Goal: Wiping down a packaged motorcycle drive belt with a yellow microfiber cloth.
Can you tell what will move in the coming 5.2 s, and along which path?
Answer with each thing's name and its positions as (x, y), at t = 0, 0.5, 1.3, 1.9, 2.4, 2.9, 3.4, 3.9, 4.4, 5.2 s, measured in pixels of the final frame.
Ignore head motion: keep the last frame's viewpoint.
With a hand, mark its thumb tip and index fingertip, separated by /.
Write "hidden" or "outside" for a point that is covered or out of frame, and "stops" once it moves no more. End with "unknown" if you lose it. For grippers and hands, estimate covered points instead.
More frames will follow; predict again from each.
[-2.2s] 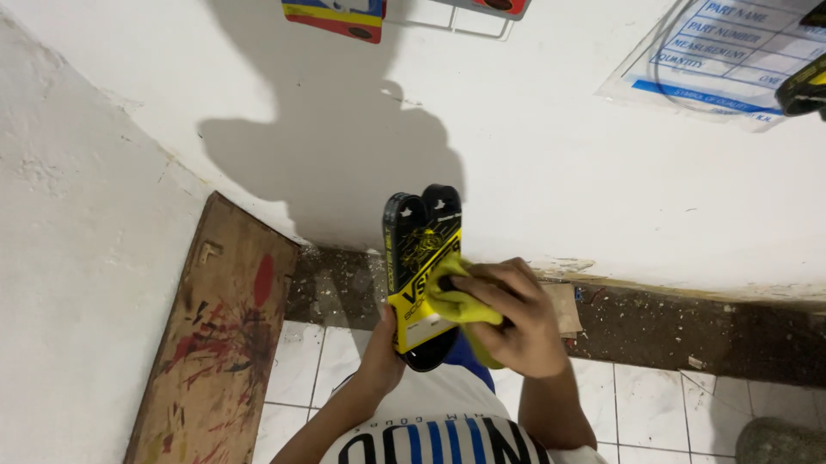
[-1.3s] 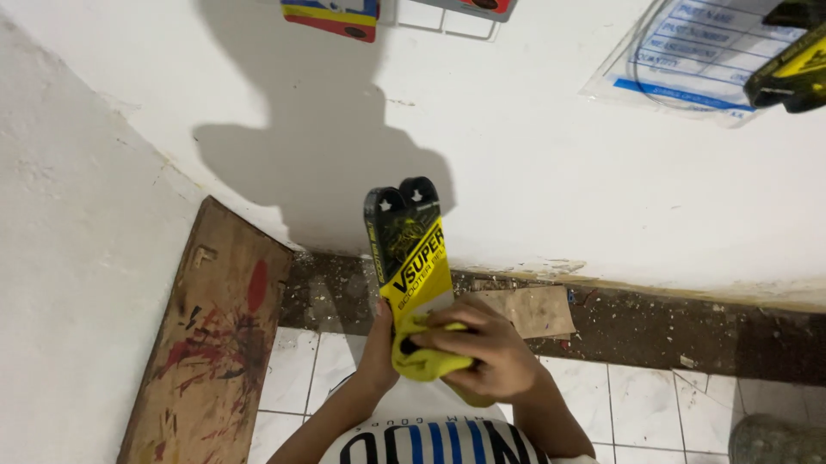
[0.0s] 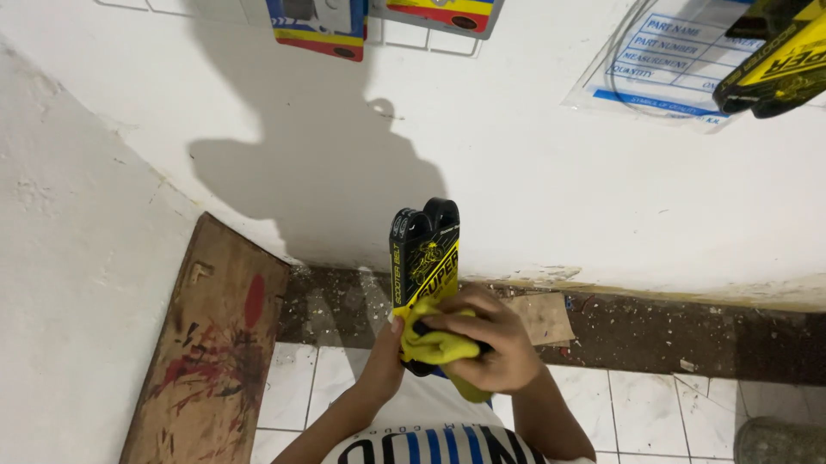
drive belt in yellow and black sleeve: (425, 285) (425, 294) (421, 294) (432, 304) (441, 309) (439, 310) (433, 307) (420, 298) (414, 286) (401, 276)
yellow microfiber cloth: (443, 345) (463, 295) (449, 310) (477, 280) (492, 281) (503, 275) (503, 281) (491, 293) (477, 312) (474, 306)
left hand: (396, 318)/(430, 319) (402, 329)/(417, 330) (404, 331)/(418, 321) (415, 343)/(424, 309) (422, 346)/(431, 305) (410, 341)/(420, 321) (391, 334)/(415, 332) (375, 321)/(405, 315) (372, 312)/(402, 306) (358, 304)/(389, 295)
right hand: (439, 347)/(436, 319) (456, 305)/(458, 267) (447, 315)/(447, 273) (475, 282)/(484, 246) (485, 284)/(501, 248) (498, 275)/(513, 243) (494, 280)/(506, 244) (487, 294)/(488, 260) (467, 318)/(466, 285) (463, 316)/(459, 278)

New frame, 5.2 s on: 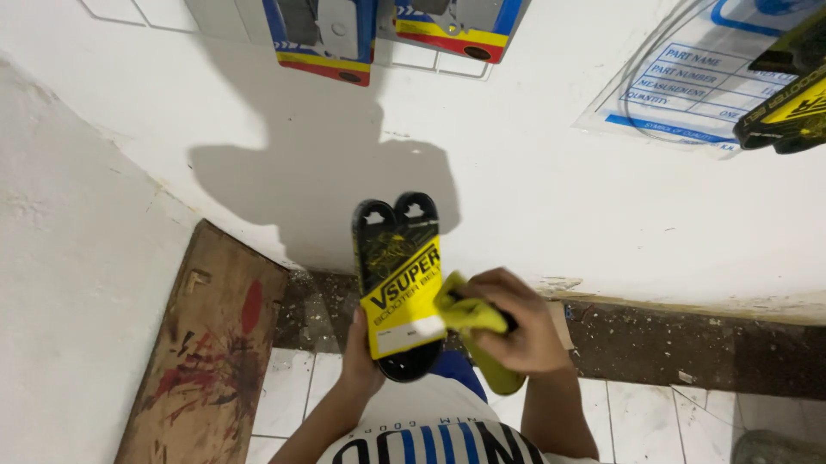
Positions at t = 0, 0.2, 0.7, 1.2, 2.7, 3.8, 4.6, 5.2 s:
drive belt in yellow and black sleeve: (400, 286) (410, 290) (412, 290) (402, 288) (448, 288) (439, 299) (443, 320) (440, 314)
yellow microfiber cloth: (474, 320) (455, 330) (470, 308) (463, 322) (514, 326) (477, 368) (506, 336) (481, 373)
left hand: (357, 314)/(388, 305) (367, 318)/(398, 313) (368, 315)/(401, 309) (361, 314)/(389, 303) (395, 308)/(429, 307) (409, 328)/(444, 323) (396, 338)/(427, 337) (403, 341)/(434, 338)
right hand: (463, 329)/(459, 292) (451, 341)/(446, 304) (464, 322)/(463, 284) (457, 331)/(456, 298) (512, 334)/(520, 311) (478, 377)/(482, 347) (503, 347)/(517, 324) (485, 378)/(492, 359)

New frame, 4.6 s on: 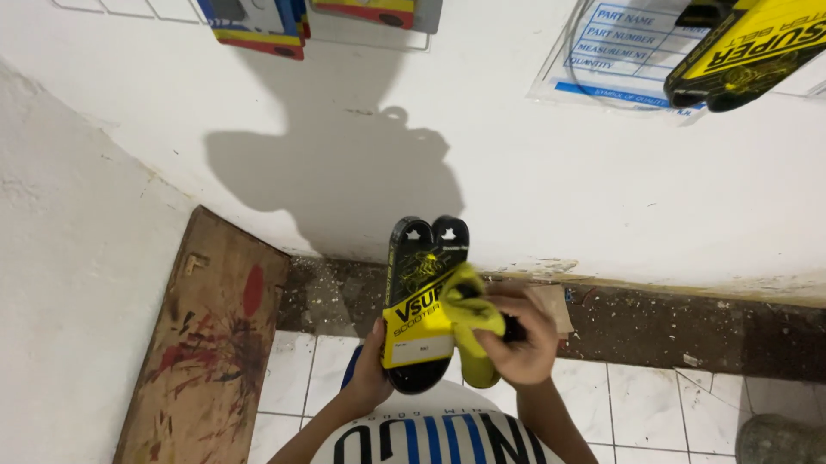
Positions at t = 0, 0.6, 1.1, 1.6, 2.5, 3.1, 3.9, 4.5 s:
yellow microfiber cloth: (472, 317) (449, 354) (464, 334) (481, 311) (484, 316) (482, 316) (457, 351) (488, 289)
left hand: (376, 322)/(409, 321) (383, 325)/(414, 322) (393, 331)/(421, 330) (391, 331)/(424, 332) (390, 326)/(423, 326) (389, 327)/(419, 325) (381, 326)/(411, 323) (384, 334)/(410, 333)
right hand: (470, 328)/(483, 304) (454, 358)/(460, 340) (465, 347)/(473, 324) (478, 329)/(491, 304) (481, 332)/(493, 305) (478, 331)/(489, 304) (455, 351)/(460, 333) (485, 302)/(495, 282)

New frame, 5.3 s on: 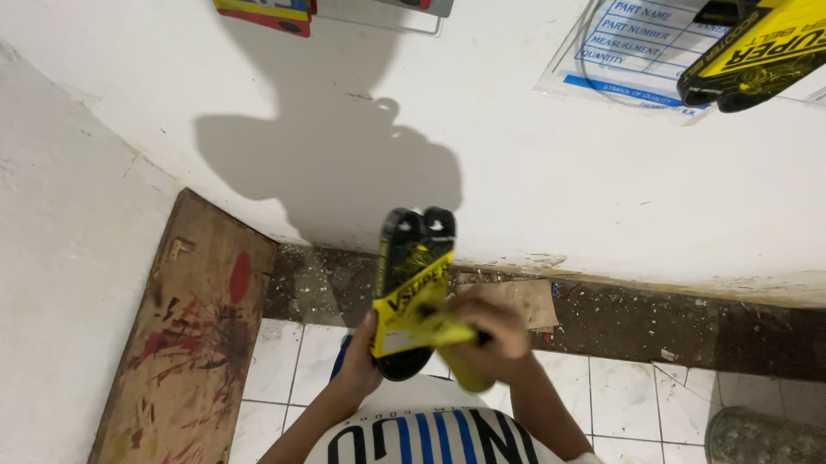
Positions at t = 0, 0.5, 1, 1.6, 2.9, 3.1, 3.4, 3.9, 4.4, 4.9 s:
drive belt in yellow and black sleeve: (413, 293) (421, 300) (428, 306) (411, 291) (419, 291) stops
yellow microfiber cloth: (447, 334) (467, 302) (470, 286) (432, 356) (446, 333) (469, 290) (439, 348) (452, 308) (444, 308) (457, 298)
left hand: (371, 316)/(400, 313) (382, 320)/(413, 318) (390, 321)/(421, 324) (373, 314)/(401, 309) (400, 314)/(406, 274) (406, 318)/(409, 275) (404, 316)/(409, 273) (407, 319)/(410, 276) (405, 314)/(409, 272) (409, 318)/(397, 265)
right hand: (448, 341)/(451, 318) (463, 303)/(472, 286) (465, 304)/(474, 283) (438, 346)/(438, 342) (444, 342)/(444, 319) (465, 301)/(469, 271) (442, 351)/(438, 330) (459, 311)/(461, 281) (444, 324)/(442, 299) (454, 311)/(456, 286)

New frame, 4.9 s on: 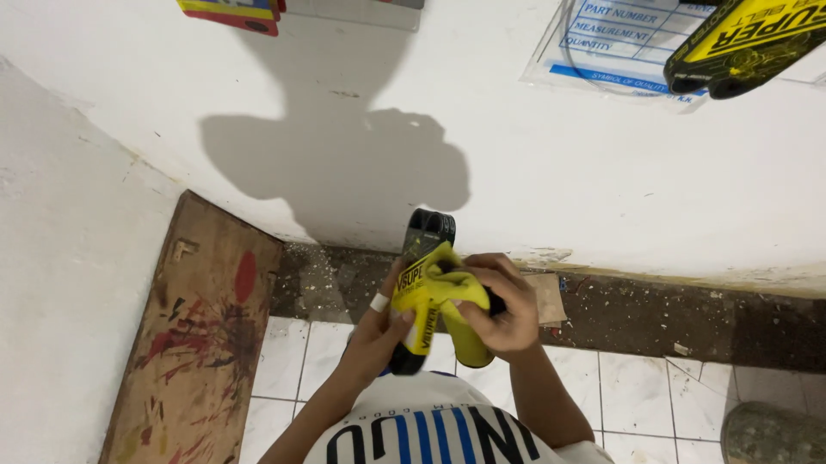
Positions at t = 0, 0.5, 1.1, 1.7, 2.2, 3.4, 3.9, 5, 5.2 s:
drive belt in yellow and black sleeve: (418, 290) (402, 284) (419, 300) (413, 291) (411, 291) (415, 292) (407, 288) (420, 296) (411, 291)
yellow microfiber cloth: (457, 294) (455, 313) (474, 269) (418, 356) (427, 348) (418, 348) (445, 325) (424, 308) (451, 292)
left hand: (410, 315)/(398, 262) (378, 300)/(372, 270) (388, 313)/(390, 282) (377, 305)/(384, 277) (367, 305)/(381, 276) (363, 305)/(387, 276) (360, 303)/(380, 273) (373, 309)/(396, 274) (371, 310)/(388, 272)
right hand: (454, 307)/(456, 282) (446, 317)/(447, 302) (464, 286)/(473, 261) (424, 352)/(417, 339) (428, 342)/(425, 337) (426, 350)/(419, 335) (436, 328)/(426, 305) (426, 322)/(421, 296) (446, 303)/(444, 280)

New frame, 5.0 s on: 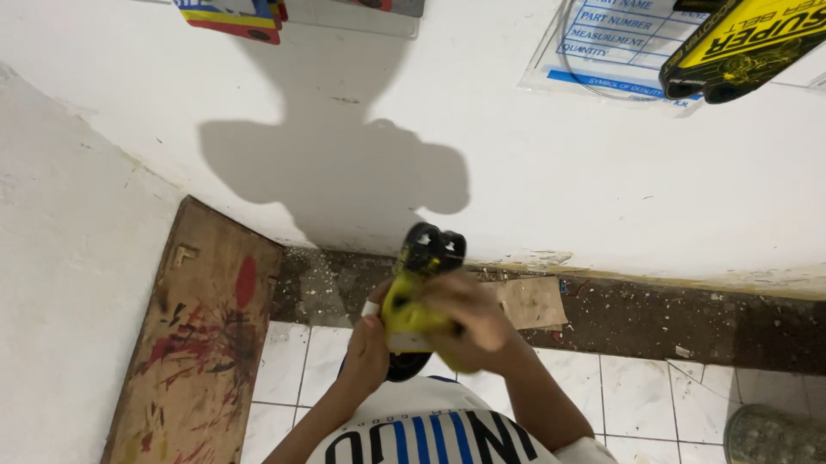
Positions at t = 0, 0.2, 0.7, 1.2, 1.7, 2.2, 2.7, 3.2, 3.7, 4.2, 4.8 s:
drive belt in yellow and black sleeve: (419, 299) (410, 294) (419, 310) (420, 314) (417, 311) (403, 298) (384, 290) (391, 299) (397, 301) (394, 301) (404, 323)
yellow microfiber cloth: (423, 312) (450, 296) (454, 286) (436, 291) (420, 310) (411, 347) (461, 322) (475, 322) (418, 349) (422, 350) (454, 289)
left hand: (372, 313)/(395, 278) (370, 313)/(388, 276) (384, 315)/(403, 285) (373, 319)/(399, 291) (362, 321)/(391, 286) (355, 315)/(374, 286) (349, 297)/(377, 293) (349, 283)/(397, 282) (368, 302)/(412, 303) (390, 314)/(376, 260) (400, 312)/(387, 282)
right hand: (425, 325)/(420, 300) (445, 306)/(443, 283) (446, 295)/(451, 271) (436, 296)/(436, 282) (424, 322)/(425, 300) (419, 349)/(411, 331) (457, 326)/(460, 304) (471, 321)/(476, 306) (426, 340)/(418, 327) (421, 351)/(418, 338) (450, 304)/(449, 278)

